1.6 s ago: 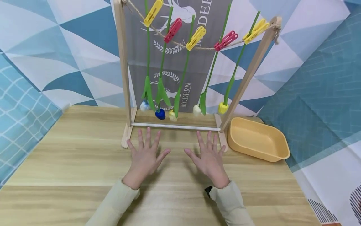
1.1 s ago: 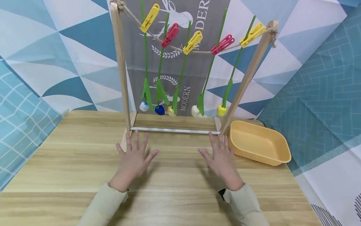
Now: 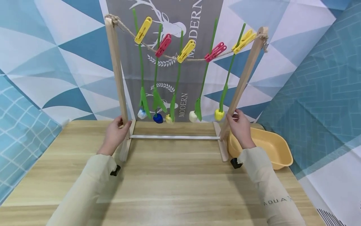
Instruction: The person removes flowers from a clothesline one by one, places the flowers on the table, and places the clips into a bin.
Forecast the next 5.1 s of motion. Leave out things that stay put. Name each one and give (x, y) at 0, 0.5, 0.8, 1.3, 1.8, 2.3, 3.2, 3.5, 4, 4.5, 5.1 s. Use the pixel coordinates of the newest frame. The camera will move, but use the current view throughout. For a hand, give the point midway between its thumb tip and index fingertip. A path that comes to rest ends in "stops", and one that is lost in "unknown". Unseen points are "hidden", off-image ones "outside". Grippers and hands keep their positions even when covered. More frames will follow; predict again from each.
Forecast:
wooden clothesline rack: (175, 137) (175, 138) (174, 137) (175, 139) (175, 140) (175, 140) (175, 141) (174, 141) (175, 143) stops
left hand: (123, 119) (124, 121) (122, 123) (122, 123) (121, 125) (120, 126) (121, 128) (121, 129) (121, 126) (115, 125) (118, 128)
right hand: (228, 112) (226, 113) (227, 114) (228, 116) (229, 117) (229, 117) (228, 118) (229, 118) (229, 119) (237, 119) (223, 128)

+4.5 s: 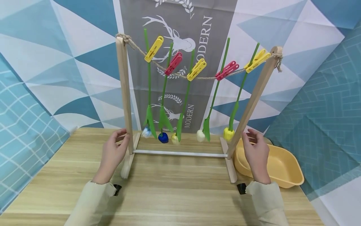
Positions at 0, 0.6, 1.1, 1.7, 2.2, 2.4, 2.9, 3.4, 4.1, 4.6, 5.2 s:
left hand: (123, 133) (126, 136) (128, 135) (131, 134) (132, 130) (132, 128) (133, 123) (134, 116) (135, 110) (140, 105) (143, 99)
right hand: (244, 131) (230, 139) (219, 139) (202, 140) (196, 137) (193, 136) (185, 132) (177, 127) (167, 120) (160, 110) (154, 102)

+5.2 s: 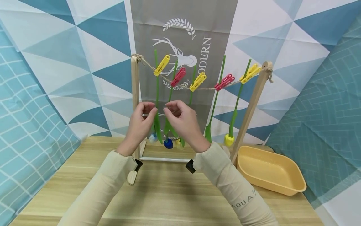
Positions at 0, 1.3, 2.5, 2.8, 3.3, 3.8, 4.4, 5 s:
light blue tulip: (157, 103) (157, 105) (156, 105) (155, 105) (155, 106) (154, 106) (152, 106) (150, 107)
left hand: (151, 106) (155, 94) (154, 95) (154, 95) stops
right hand: (161, 108) (154, 88) (158, 60) (156, 59) (155, 58) (157, 61) (157, 61) (159, 59)

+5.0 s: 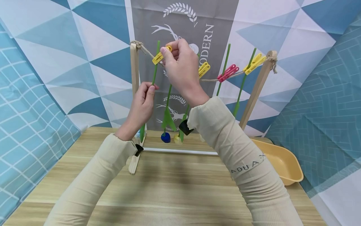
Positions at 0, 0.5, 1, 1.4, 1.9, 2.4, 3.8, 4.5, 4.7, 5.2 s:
light blue tulip: (150, 98) (147, 101) (147, 104) (151, 109) (154, 120) (154, 131) (158, 148) (167, 157) (169, 158) (172, 160)
yellow clothespin: (162, 55) (167, 55) (181, 53) (197, 64) (213, 82) (230, 103) (256, 141) (258, 155) (257, 157) (253, 156)
left hand: (152, 87) (151, 91) (153, 96) (159, 105) (166, 116) (170, 130) (171, 153) (178, 161) (179, 161) (182, 164)
right hand: (160, 47) (165, 47) (181, 45) (197, 58) (214, 76) (232, 96) (259, 138) (261, 151) (261, 153) (254, 154)

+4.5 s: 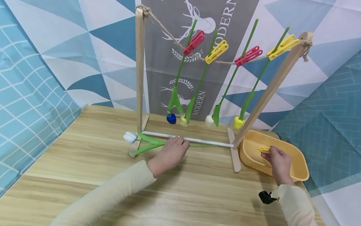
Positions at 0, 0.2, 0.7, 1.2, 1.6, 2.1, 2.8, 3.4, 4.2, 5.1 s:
light blue tulip: (171, 144) (172, 146) (175, 148) (177, 150) (179, 150) (180, 151) (180, 153) (180, 154) stops
yellow clothespin: (266, 150) (264, 151) (260, 151) (258, 151) (256, 152) (254, 152) (254, 153) (255, 153) (256, 158) hidden
left hand: (181, 149) (183, 150) (185, 153) (188, 155) (189, 155) (188, 156) (189, 158) (189, 159) (187, 160) (185, 159)
right hand: (269, 146) (269, 148) (262, 149) (258, 148) (255, 149) (250, 152) (248, 155) (249, 155) (255, 162) (253, 159)

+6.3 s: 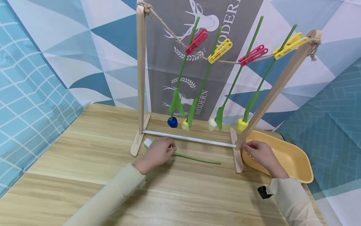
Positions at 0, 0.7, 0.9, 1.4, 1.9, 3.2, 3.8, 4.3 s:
left hand: (172, 150) (162, 137) (160, 134) (157, 126) (156, 120) (159, 111) (159, 107) (163, 103)
right hand: (241, 147) (229, 145) (226, 144) (220, 140) (210, 133) (200, 117) (198, 112) (197, 109)

